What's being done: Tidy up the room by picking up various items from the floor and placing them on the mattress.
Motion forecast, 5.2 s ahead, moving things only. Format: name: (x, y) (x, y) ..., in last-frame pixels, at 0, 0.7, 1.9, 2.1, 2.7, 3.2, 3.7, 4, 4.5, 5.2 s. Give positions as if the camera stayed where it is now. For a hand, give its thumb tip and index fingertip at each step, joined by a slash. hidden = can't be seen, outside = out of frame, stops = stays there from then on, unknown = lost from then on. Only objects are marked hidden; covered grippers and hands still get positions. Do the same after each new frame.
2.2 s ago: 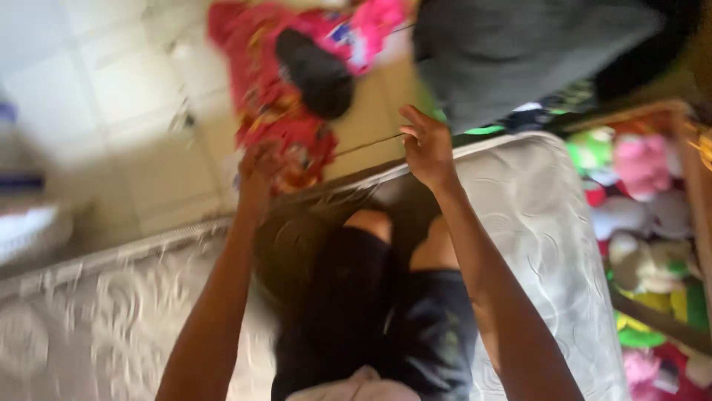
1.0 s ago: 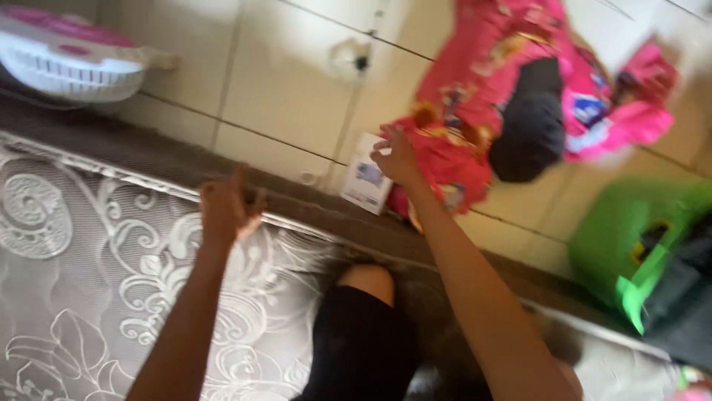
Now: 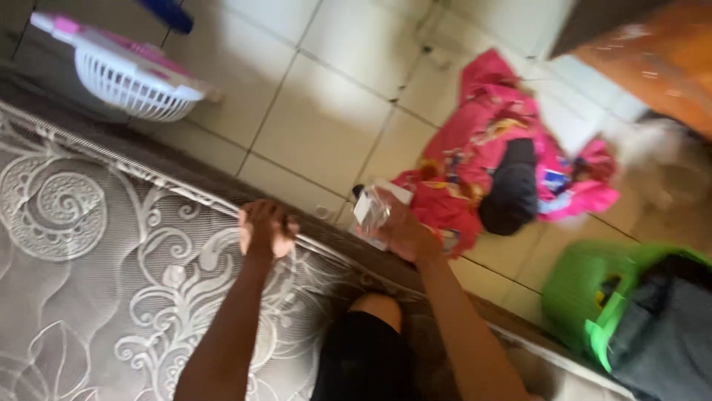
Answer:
glass perfume bottle with black cap: (370, 209) outside outside outside outside outside outside outside hidden hidden
left hand: (291, 218)/(282, 211) outside outside outside outside outside outside outside outside (355, 217)/(359, 212)
right hand: (375, 230)/(375, 189) outside outside outside outside outside outside outside outside (451, 248)/(456, 231)

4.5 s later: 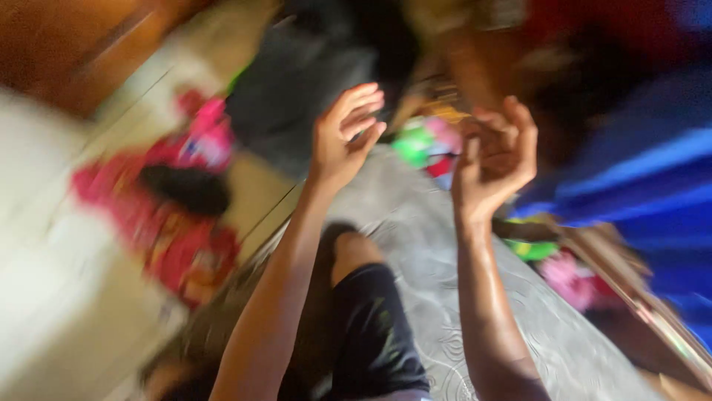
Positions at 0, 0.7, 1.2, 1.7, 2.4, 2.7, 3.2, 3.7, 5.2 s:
white illustrated paperback book: (156, 314) (156, 314) (165, 311) (89, 324) (120, 283) (228, 270) (473, 315) (520, 339) (480, 317)
left hand: (381, 129)/(373, 90) (82, 379)/(76, 375) (111, 366)/(111, 363) (95, 350)/(95, 340) (125, 318)/(129, 302) (221, 304)/(226, 273) (418, 300)/(420, 275) (462, 312)/(460, 294) (433, 317)/(442, 291)
right hand: (469, 137)/(504, 102) (161, 289)/(151, 279) (194, 314)/(187, 305) (127, 315)/(125, 299) (140, 293)/(148, 265) (248, 286)/(254, 250) (513, 345)/(522, 306) (528, 361)/(541, 332) (503, 330)/(501, 314)

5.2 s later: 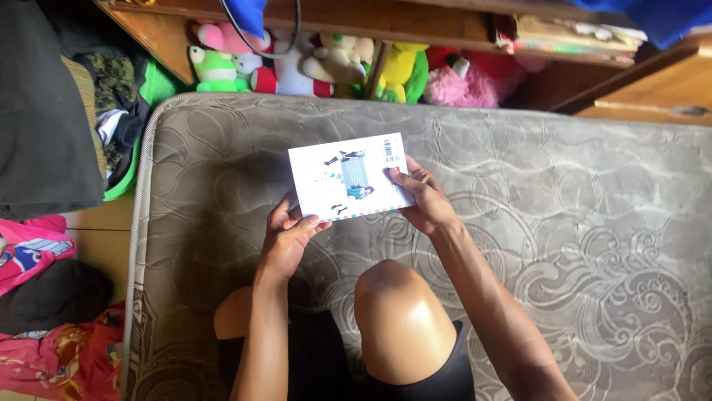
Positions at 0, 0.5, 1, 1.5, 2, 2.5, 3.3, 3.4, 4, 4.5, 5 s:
white illustrated paperback book: (352, 177) (351, 221) (353, 248) (344, 247) (369, 255) (361, 249) (342, 234) (339, 221) (405, 144) (445, 72) (280, 7)
left hand: (314, 218)/(311, 185) (313, 252)/(311, 223) (304, 261)/(301, 222) (310, 267)/(296, 234) (328, 261)/(328, 241) (333, 269)/(329, 248) (318, 242)/(312, 224) (315, 228)/(309, 209) (353, 154)/(355, 147) (376, 92)/(380, 79) (244, 31)/(239, 25)
right hand: (392, 171)/(383, 159) (401, 202)/(390, 203) (401, 224)/(389, 225) (384, 245)/(382, 230) (396, 250)/(402, 233) (381, 269)/(380, 238) (381, 238)/(376, 218) (378, 225)/(374, 203) (433, 165)/(429, 145) (465, 102)/(480, 67) (318, 30)/outside

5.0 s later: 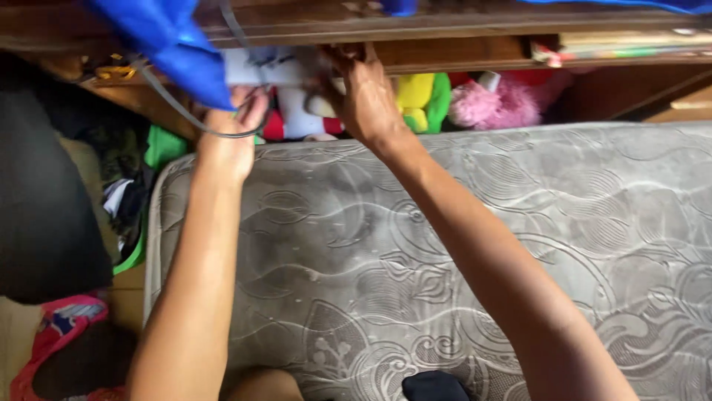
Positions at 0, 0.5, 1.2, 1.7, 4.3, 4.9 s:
left hand: (240, 90)/(235, 84) (247, 125)/(252, 125) (302, 141)/(301, 141) (410, 60)/(398, 34) unknown
right hand: (320, 80)/(324, 43) (352, 69)/(363, 39) (409, 58)/(406, 47) (493, 39)/(501, 46) (424, 57)/(435, 51) (182, 237)/(180, 229)

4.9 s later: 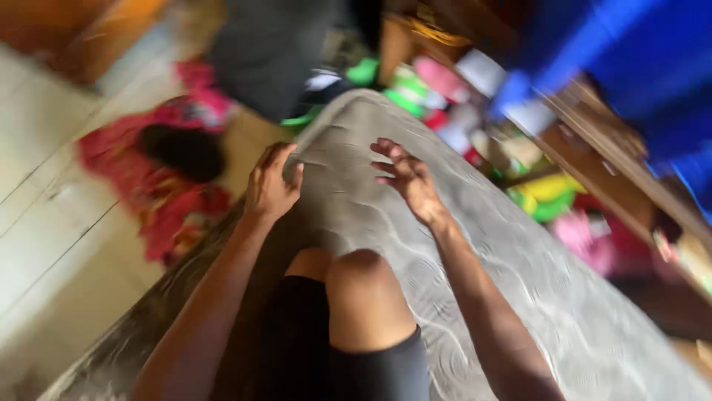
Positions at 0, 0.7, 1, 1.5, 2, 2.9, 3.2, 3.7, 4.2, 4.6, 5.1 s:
black-framed eyeglasses: hidden (140, 266) (180, 276) (144, 231) (216, 195) hidden hidden hidden hidden hidden hidden
left hand: (300, 166)/(294, 145) (133, 261)/(121, 259) (178, 276)/(173, 278) (152, 246)/(145, 241) (151, 198)/(174, 179) (530, 142)/(522, 134) (527, 141)/(517, 134) (471, 165)/(481, 149) (201, 218)/(206, 211) (59, 311)/(60, 307) (150, 311)/(139, 313)
right hand: (397, 153)/(380, 143) (183, 173)/(190, 180) (192, 224)/(198, 228) (139, 215)/(143, 215) (238, 205)/(241, 201) (585, 184)/(592, 182) (581, 188)/(584, 187) (537, 192)/(548, 187) (285, 195)/(281, 177) (175, 217)/(169, 204) (174, 238)/(171, 230)

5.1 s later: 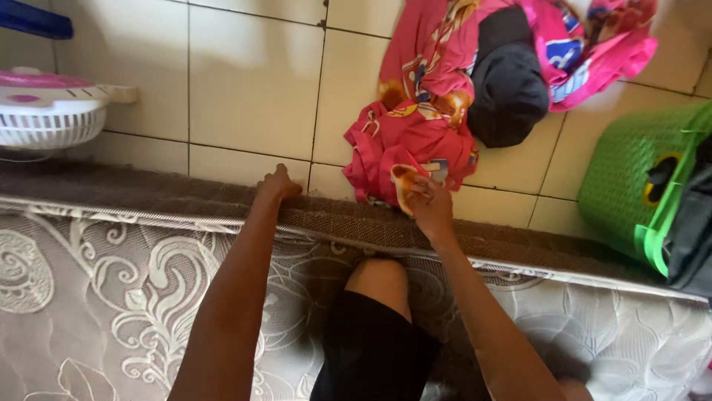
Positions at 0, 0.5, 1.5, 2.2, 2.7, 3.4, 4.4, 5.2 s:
small white gadget with LED light: hidden (326, 176) outside hidden hidden hidden hidden hidden
left hand: (298, 189)/(282, 171) (323, 181)/(320, 173) outside unknown
right hand: (413, 195)/(415, 178) (401, 203)/(403, 188) outside unknown

